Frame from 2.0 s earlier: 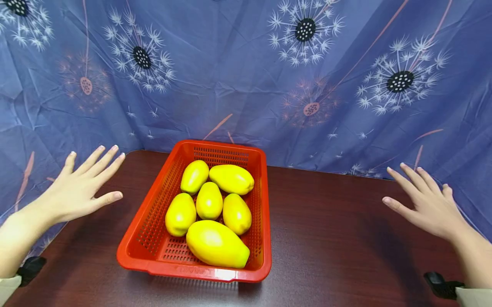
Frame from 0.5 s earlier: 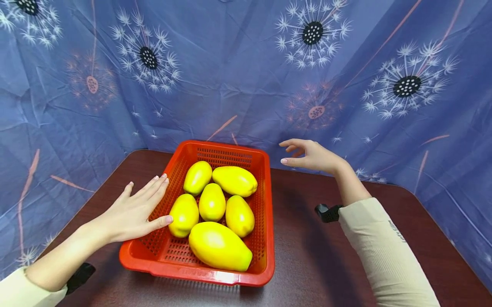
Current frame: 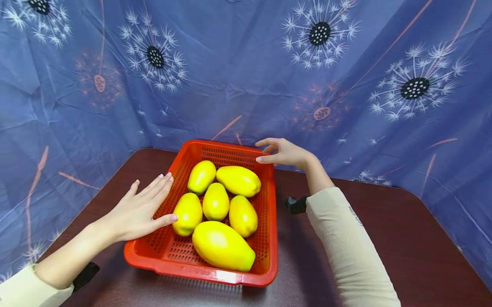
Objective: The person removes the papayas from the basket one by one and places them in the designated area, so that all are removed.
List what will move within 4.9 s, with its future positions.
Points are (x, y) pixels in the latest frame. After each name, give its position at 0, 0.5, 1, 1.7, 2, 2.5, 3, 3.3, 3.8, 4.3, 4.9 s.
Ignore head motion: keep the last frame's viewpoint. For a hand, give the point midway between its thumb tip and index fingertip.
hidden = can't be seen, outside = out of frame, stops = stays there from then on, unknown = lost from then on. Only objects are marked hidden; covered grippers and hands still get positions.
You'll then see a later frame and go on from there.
long yellow papaya: (238, 181) (238, 181) (238, 181) (236, 182) (235, 180) (232, 174) (236, 165) (239, 160) (249, 153) (267, 153) (291, 161)
right hand: (261, 153) (246, 157) (236, 168) (233, 171) (231, 170) (232, 161) (238, 151) (243, 146) (255, 139) (275, 138) (302, 146)

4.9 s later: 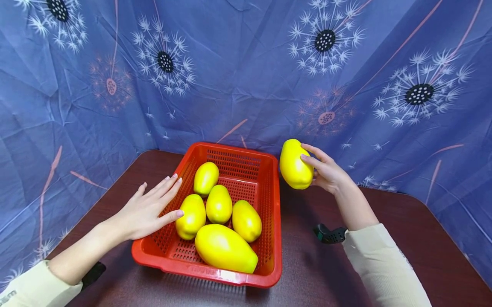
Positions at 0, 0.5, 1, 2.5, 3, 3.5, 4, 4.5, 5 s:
long yellow papaya: (296, 164) (301, 180) (301, 191) (299, 183) (298, 183) (293, 182) (289, 177) stops
right hand: (306, 149) (311, 166) (310, 177) (310, 172) (310, 172) (311, 172) (317, 162) (307, 144) (280, 137)

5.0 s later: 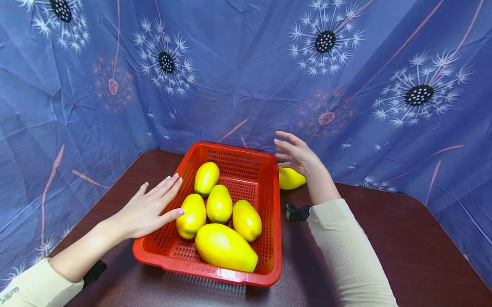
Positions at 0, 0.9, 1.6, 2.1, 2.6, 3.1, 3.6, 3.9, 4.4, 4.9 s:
small yellow papaya: (207, 178) (207, 178) (207, 178) (205, 178) (205, 178) (204, 177) (202, 175) (200, 167) (206, 156) (221, 142)
right hand: (281, 137) (230, 144) (212, 158) (209, 166) (208, 168) (207, 166) (206, 162) (205, 154) (213, 143) (229, 127)

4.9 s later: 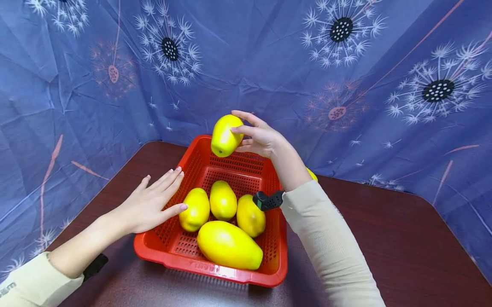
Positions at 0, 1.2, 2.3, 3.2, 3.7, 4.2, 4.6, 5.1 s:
small yellow papaya: (227, 136) (278, 145) (332, 175) (334, 197) (334, 200) (332, 192) (330, 187) (330, 184)
right hand: (235, 121) (288, 129) (344, 160) (342, 183) (340, 188) (338, 180) (337, 175) (336, 173)

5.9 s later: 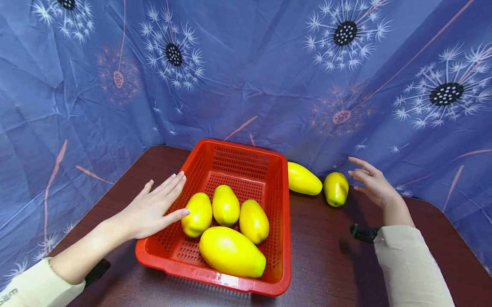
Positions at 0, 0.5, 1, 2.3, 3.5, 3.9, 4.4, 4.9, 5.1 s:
small yellow papaya: (225, 206) (225, 206) (225, 206) (225, 206) (224, 204) (226, 198) (225, 187) (238, 164) (249, 157)
right hand: (354, 163) (336, 132) (271, 143) (228, 185) (221, 196) (222, 190) (223, 177) (240, 153) (253, 146)

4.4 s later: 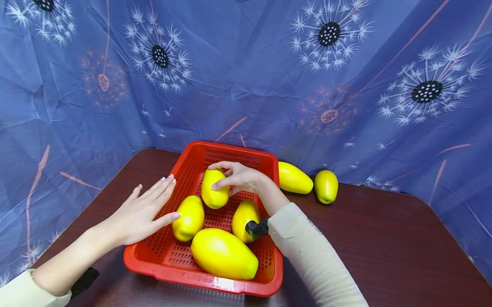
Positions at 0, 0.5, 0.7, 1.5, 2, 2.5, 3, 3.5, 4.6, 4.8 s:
small yellow papaya: (215, 188) (228, 166) (239, 158) (304, 161) (345, 178) (358, 199) (355, 212) (353, 210) (352, 193) (351, 193)
right hand: (214, 178) (229, 154) (242, 147) (310, 149) (352, 167) (367, 189) (361, 202) (361, 201) (359, 184) (356, 183)

